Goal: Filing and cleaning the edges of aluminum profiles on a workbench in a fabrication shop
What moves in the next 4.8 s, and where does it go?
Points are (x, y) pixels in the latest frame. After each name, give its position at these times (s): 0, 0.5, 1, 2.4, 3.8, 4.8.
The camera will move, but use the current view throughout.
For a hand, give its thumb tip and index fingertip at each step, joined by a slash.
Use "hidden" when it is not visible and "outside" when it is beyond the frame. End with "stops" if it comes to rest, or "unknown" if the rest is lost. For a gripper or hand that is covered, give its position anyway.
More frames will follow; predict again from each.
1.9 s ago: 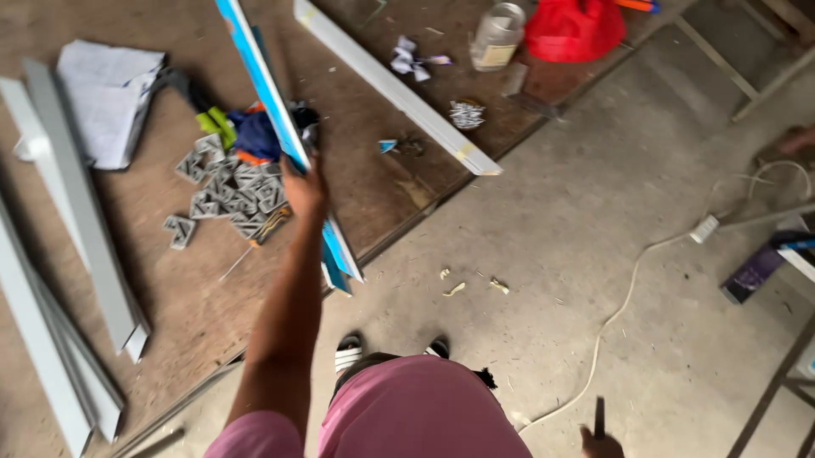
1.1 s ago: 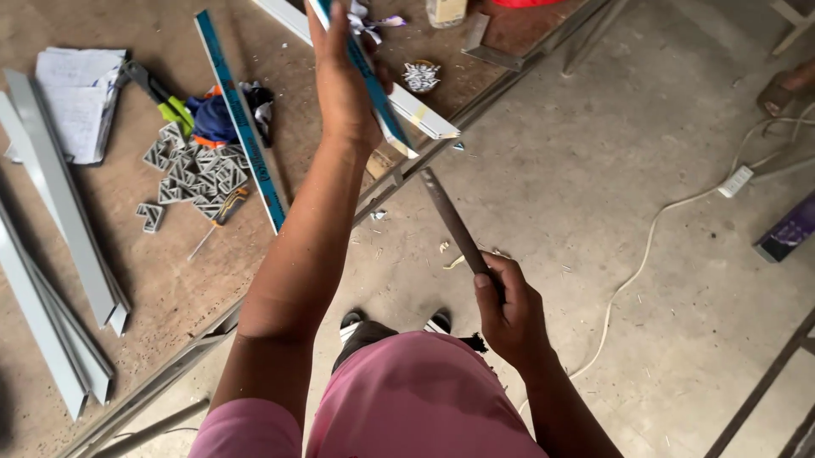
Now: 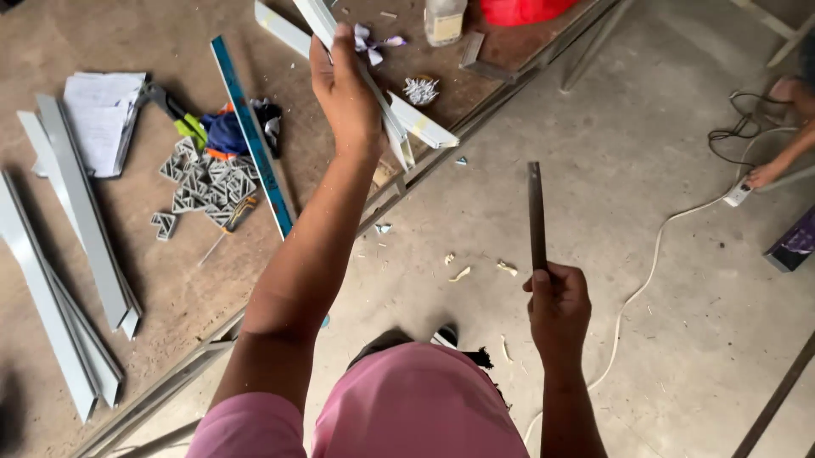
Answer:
aluminum profile with blue film: (337, 45) (265, 93) (93, 162) (207, 65) (126, 167) (92, 162)
flat metal hand file: (537, 229) (388, 236) (286, 274) (394, 292) (334, 291) (382, 259)
left hand: (339, 30)/(351, 39) (230, 53)/(252, 75) (46, 132)/(82, 148) (213, 45)/(183, 10) (110, 113)/(75, 83) (102, 132)/(43, 111)
right hand: (541, 272)/(541, 273) (413, 291)/(402, 250) (318, 333)/(311, 301) (389, 334)/(376, 329) (320, 293)/(327, 281) (370, 282)/(374, 295)

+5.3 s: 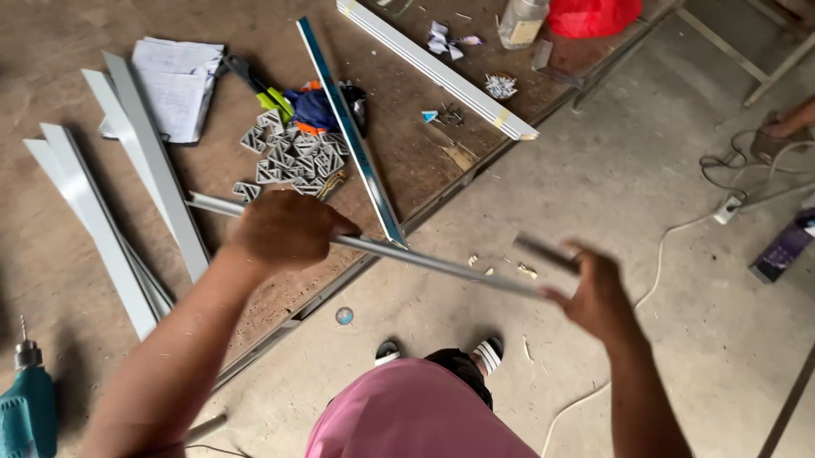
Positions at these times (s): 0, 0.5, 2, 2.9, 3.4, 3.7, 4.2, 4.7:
aluminum profile with blue film: (369, 246) (453, 135) (402, 100) (339, 95) (344, 98) (351, 100) (387, 96) (407, 101)
flat metal hand file: (550, 256) (534, 165) (457, 268) (464, 252) (433, 245) (431, 253) (441, 270) (497, 269)
left hand: (330, 224)/(350, 229) (413, 240)/(389, 181) (437, 88)/(411, 88) (367, 87)/(354, 96) (369, 87)/(362, 104) (382, 92)/(371, 101) (426, 110)/(409, 117) (409, 61)/(389, 78)
right hand: (532, 290)/(565, 247) (458, 221)/(498, 236) (468, 313)/(461, 308) (480, 300)/(467, 308) (456, 295)/(440, 259) (455, 303)/(445, 264) (454, 304)/(454, 319) (499, 330)/(505, 311)

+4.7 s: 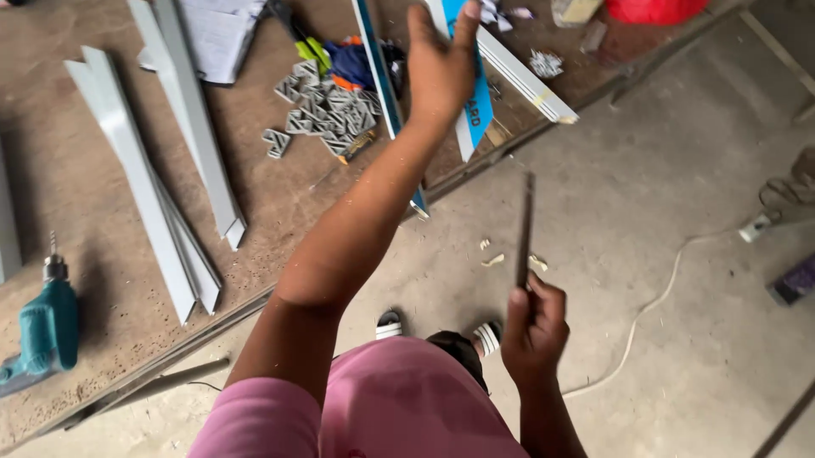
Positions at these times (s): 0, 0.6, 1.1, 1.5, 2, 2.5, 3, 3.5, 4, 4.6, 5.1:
aluminum profile with blue film: (461, 51) (464, 20) (476, 26) (456, 25) (449, 25) (444, 43) (240, 123) (261, 105) (264, 116) stops
aluminum profile with blue film: (385, 92) (385, 92) (385, 92) (385, 92) (385, 92) (385, 92) (385, 92) (385, 92) (430, 55) outside outside
flat metal hand file: (525, 238) (517, 234) (496, 186) (509, 219) (485, 198) (489, 219) (525, 296) (529, 288) (565, 250) (602, 193) (629, 181)
left hand: (470, 6)/(446, 24) (482, 40)/outside (494, 32)/outside outside outside outside (281, 187)/(273, 198) (303, 174)/(288, 177) (426, 154)/(406, 155) (568, 47)/(552, 60) (641, 45)/(617, 56)
right hand: (519, 297)/(527, 280) (503, 285)/(511, 273) (487, 229)/(496, 224) (498, 256)/(503, 254) (496, 256)/(499, 216) (519, 268)/(516, 239) (537, 318)/(538, 301) (539, 312)/(542, 293) (571, 275)/(574, 254) (627, 234)/(615, 210) (639, 204)/(636, 208)

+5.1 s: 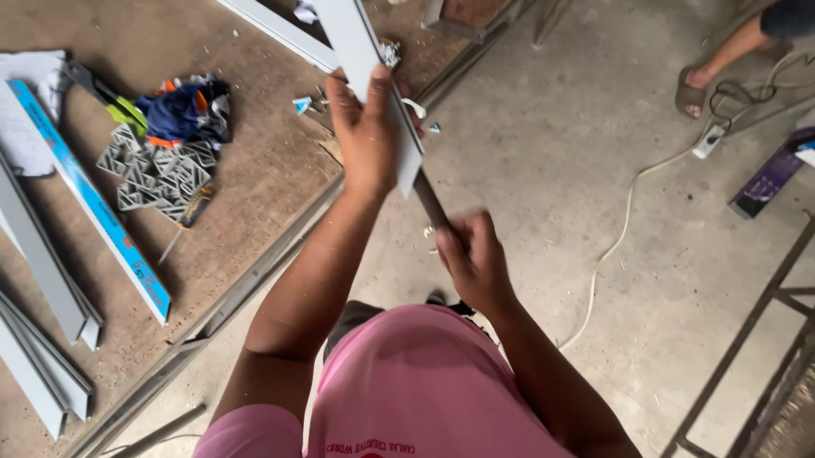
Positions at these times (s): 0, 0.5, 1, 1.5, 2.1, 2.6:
aluminum profile with blue film: (360, 57) (145, 97) outside outside outside outside
flat metal hand file: (433, 210) (431, 224) (256, 282) (224, 329) (247, 276) (320, 296)
left hand: (381, 70)/(368, 83) (172, 53)/(201, 54) (6, 158)/(100, 122) outside/(52, 213) (103, 161)/(136, 167) (210, 167)/(153, 139)
right hand: (443, 236)/(450, 235) (435, 279)/(445, 273) (281, 355)/(284, 303) (230, 372)/(237, 321) (259, 335)/(270, 292) (318, 360)/(335, 319)

